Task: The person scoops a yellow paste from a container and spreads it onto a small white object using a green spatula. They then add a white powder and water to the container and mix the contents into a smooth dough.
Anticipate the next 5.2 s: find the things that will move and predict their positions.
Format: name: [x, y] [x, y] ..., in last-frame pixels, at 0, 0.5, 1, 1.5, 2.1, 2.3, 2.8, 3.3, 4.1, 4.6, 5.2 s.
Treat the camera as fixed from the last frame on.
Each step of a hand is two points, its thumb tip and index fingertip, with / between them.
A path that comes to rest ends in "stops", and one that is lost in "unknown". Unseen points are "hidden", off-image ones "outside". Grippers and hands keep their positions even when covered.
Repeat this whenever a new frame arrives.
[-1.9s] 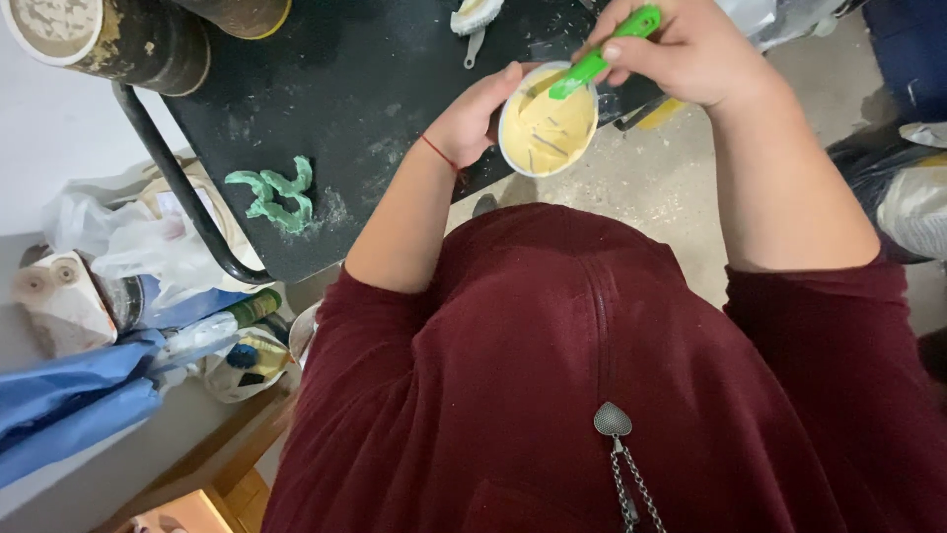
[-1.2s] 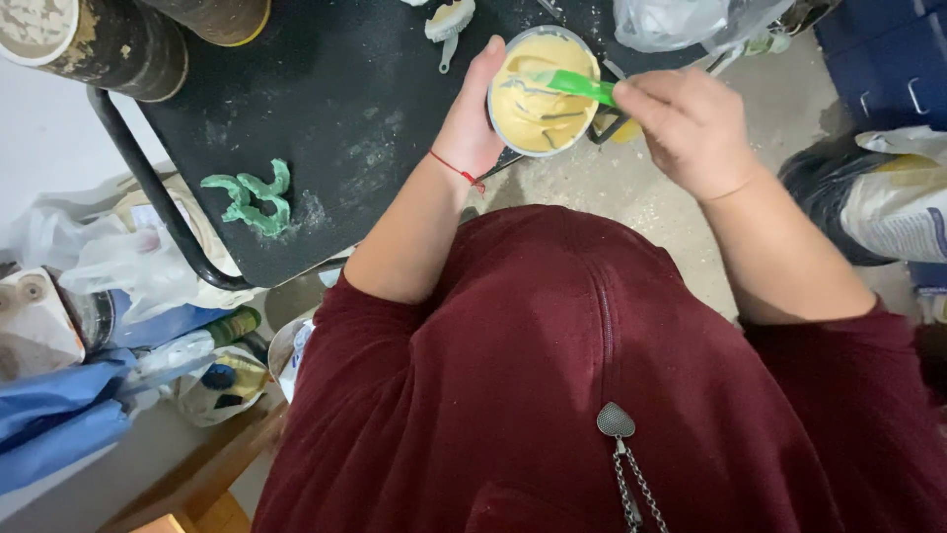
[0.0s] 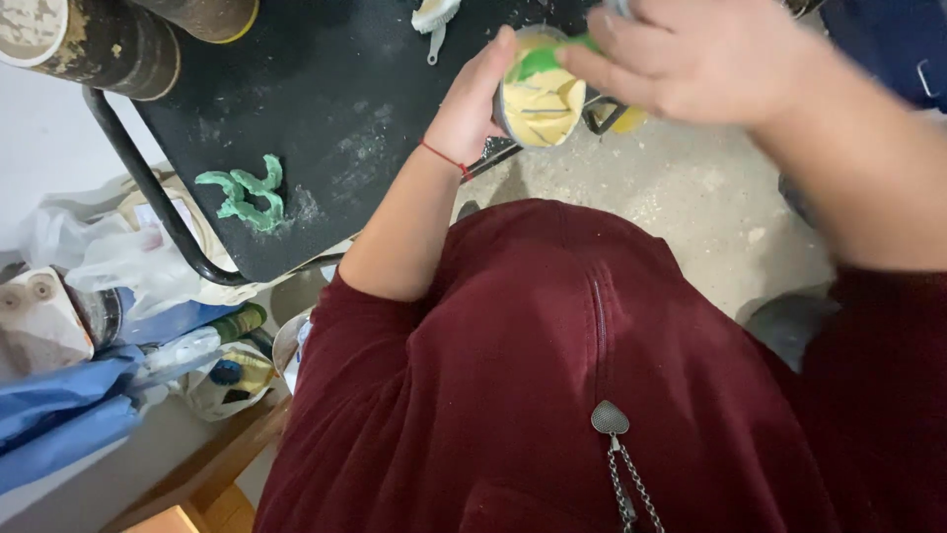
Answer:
grey mixing bowl: [540, 92] [428, 78] [458, 84] [462, 79] [472, 75] [446, 62] [446, 54] [500, 92] stops
green spatula: [550, 58] [516, 119] [561, 76] [575, 92] [567, 52] [534, 103] [527, 117] [583, 77] [612, 65] [615, 67] [612, 21]
white dental impression tray: [435, 15] [435, 15] [435, 15] [435, 15] [435, 15] [435, 15] [435, 15] [435, 15] [446, 15] [456, 13] outside
left hand: [504, 35]/[548, 50] [441, 56]/[440, 6] [435, 34]/[489, 17] [435, 37]/[478, 27] [492, 47]/[490, 14] [458, 48]/[460, 12] [430, 54]/[441, 16] [471, 67]/[489, 49] [445, 51]/[424, 59] [442, 38]/[443, 41] [448, 39]/outside
right hand: [603, 50]/[571, 49] [554, 152]/[539, 119] [579, 86]/[571, 66] [607, 95]/[599, 81] [608, 48]/[594, 47] [562, 115]/[556, 112] [552, 132]/[540, 132] [600, 92]/[590, 95] [632, 80]/[618, 78] [635, 82]/[622, 80] [633, 36]/[633, 82]

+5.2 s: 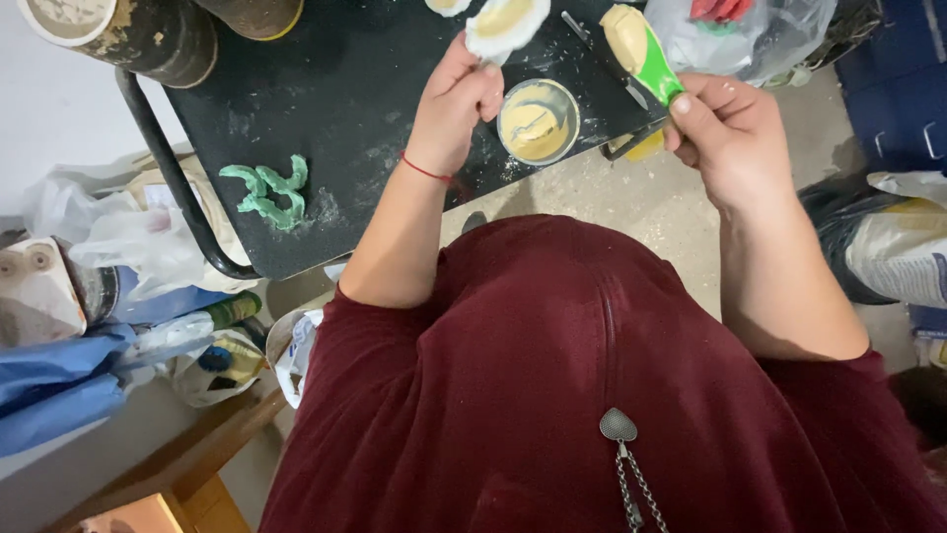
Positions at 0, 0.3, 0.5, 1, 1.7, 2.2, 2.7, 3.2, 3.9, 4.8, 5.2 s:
green spatula: [657, 74] [661, 82] [669, 87] [663, 68] [603, 72] [607, 69] [606, 72] [605, 72] [609, 78] [626, 97] [645, 89]
white dental impression tray: [506, 22] [511, 39] [526, 56] [542, 47] [530, 68] [526, 71] [515, 77] [519, 94] stops
left hand: [492, 69]/[507, 27] [502, 70]/[512, 41] [503, 68]/[518, 63] [526, 76]/[542, 50] [530, 91]/[539, 66] [530, 94]/[540, 66] [525, 98]/[538, 81] [529, 109]/[544, 93] [521, 110]/[537, 95] [514, 103]/[527, 73] [512, 106]/[526, 77]
right hand: [677, 92]/[669, 133] [680, 107]/[662, 112] [688, 110]/[668, 110] [680, 90]/[663, 88] [634, 83]/[636, 56] [637, 84]/[638, 58] [641, 81]/[632, 57] [649, 76]/[637, 49] [651, 71]/[643, 59] [664, 94]/[663, 84] [680, 87]/[679, 78]

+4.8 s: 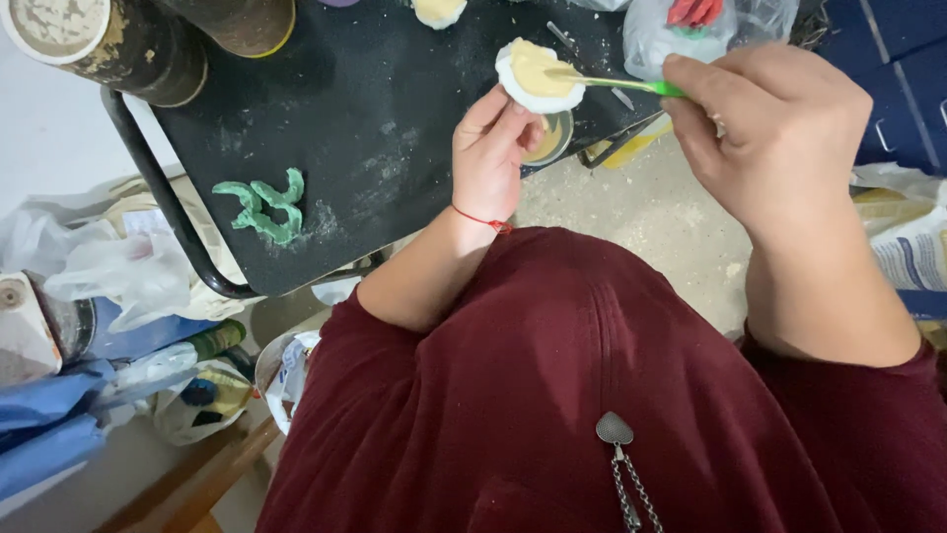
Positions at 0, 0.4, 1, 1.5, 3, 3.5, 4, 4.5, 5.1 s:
green spatula: [639, 84] [655, 77] [644, 72] [558, 122] [607, 110] [596, 117] [650, 97] [640, 77] [659, 37]
white dental impression tray: [540, 77] [540, 80] [548, 90] [474, 118] [555, 112] [537, 105] [526, 103] [532, 114] [530, 124]
left hand: [523, 102]/[534, 73] [521, 104]/[532, 77] [523, 113]/[528, 83] [466, 140]/[459, 118] [538, 132]/[552, 111] [530, 129]/[542, 115] [512, 125]/[529, 111] [519, 131]/[533, 127] [513, 139]/[529, 123]
right hand: [675, 80]/[675, 69] [688, 73]/[689, 64] [677, 73]/[680, 50] [583, 122]/[582, 121] [604, 122]/[617, 104] [592, 130]/[604, 113] [660, 100]/[666, 87] [674, 69]/[665, 67] [692, 41]/[691, 33]

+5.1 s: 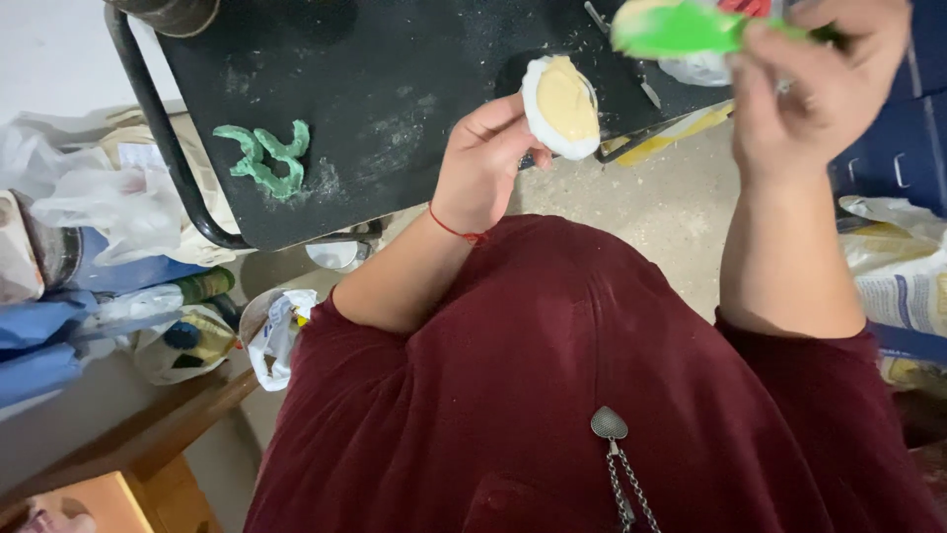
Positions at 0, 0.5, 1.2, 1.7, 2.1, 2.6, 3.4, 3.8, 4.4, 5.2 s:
green spatula: [710, 31] [677, 97] [704, 115] [659, 116] [588, 120] [629, 143] [664, 123] [702, 114] [686, 80] [595, 130]
white dental impression tray: [561, 107] [517, 17] outside [526, 19] stops
white-rimmed powder can: [169, 13] [169, 13] [169, 13] [169, 13] [169, 13] hidden hidden hidden outside [365, 90]
left hand: [537, 120]/[556, 105] [497, 37]/[504, 25] [519, 15]/[503, 25] [490, 48]/[477, 55] [586, 168]/[565, 58] [585, 136]/[569, 60] [591, 123]/[568, 70] [564, 140]/[513, 49] outside [447, 188]/[406, 153]
right hand: [744, 41]/[745, 31] [686, 121]/[690, 104] [708, 140]/[712, 128] [669, 140]/[668, 144] [619, 138]/[604, 112] [685, 175]/[655, 143] [693, 115]/[710, 149] [720, 150]/[696, 138] [680, 141]/[684, 133] [639, 140]/[641, 130]

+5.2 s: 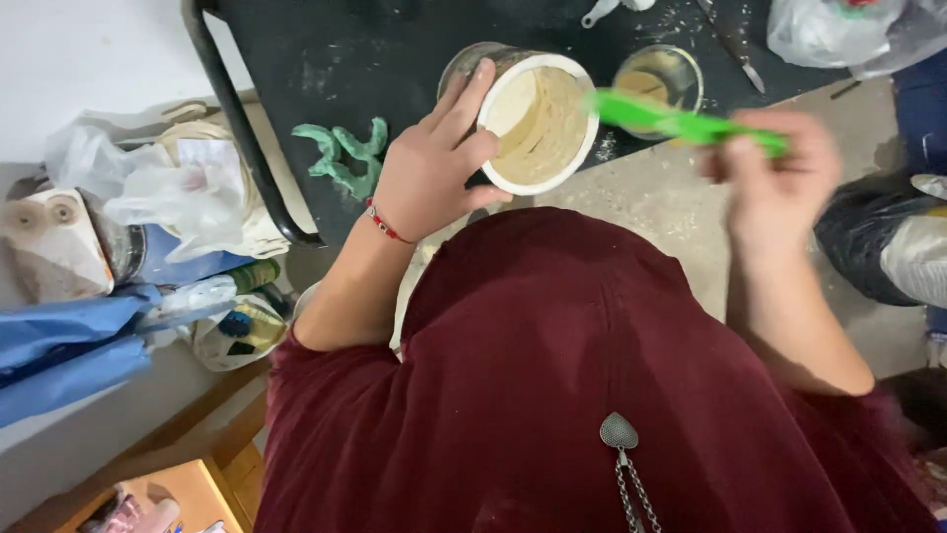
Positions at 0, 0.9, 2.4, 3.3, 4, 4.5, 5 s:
green spatula: [684, 124] [602, 141] [692, 107] [598, 152] [606, 142] [736, 102] [738, 106]
white-rimmed powder can: [518, 116] [592, 151] [620, 139] [575, 185] [591, 145] [621, 121] [606, 125]
left hand: [515, 188]/[478, 155] [588, 192]/[576, 168] [565, 174]/[537, 144] [602, 207]/[575, 187] [584, 192]/[559, 164] [570, 162]/[525, 135] [569, 171]/[528, 143]
right hand: [734, 135]/[740, 123] [581, 142]/[571, 136] [712, 142]/[718, 130] [581, 158]/[572, 150] [640, 138]/[629, 131] [781, 109]/[773, 102] [776, 130]/[764, 116]

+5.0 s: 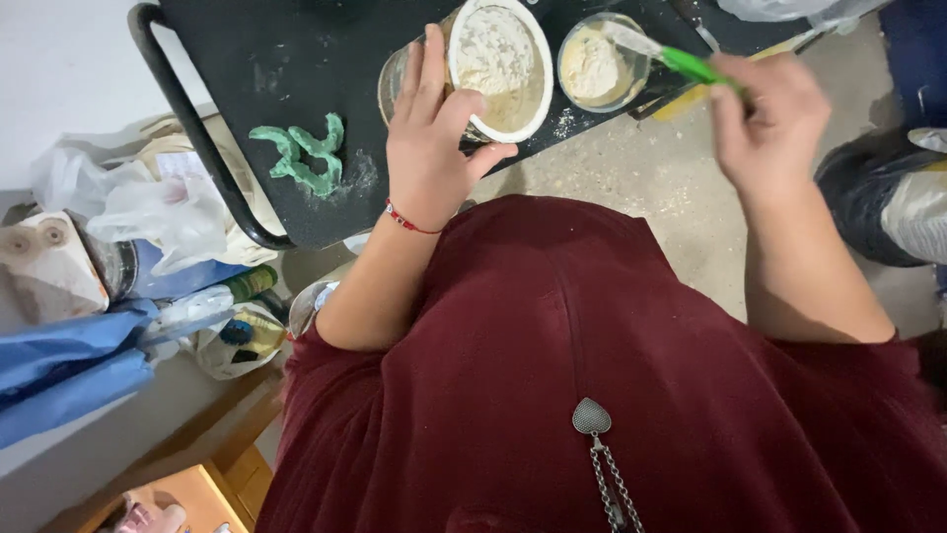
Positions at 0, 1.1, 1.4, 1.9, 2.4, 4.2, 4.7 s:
green spatula: [681, 61] [533, 124] [559, 114] [675, 56] [649, 85] [539, 103] [539, 103]
white-rimmed powder can: [473, 74] [481, 98] [481, 91] [474, 68] [473, 76] hidden outside
left hand: [520, 145]/[472, 118] [551, 166]/[505, 151] [545, 163]/[512, 139] [520, 131]/[467, 109] [516, 144]/[465, 122] unknown
right hand: [719, 81]/[709, 68] [556, 114]/[546, 112] [589, 104]/[579, 99] [707, 56]/[700, 53] [677, 92]/[673, 79] outside outside

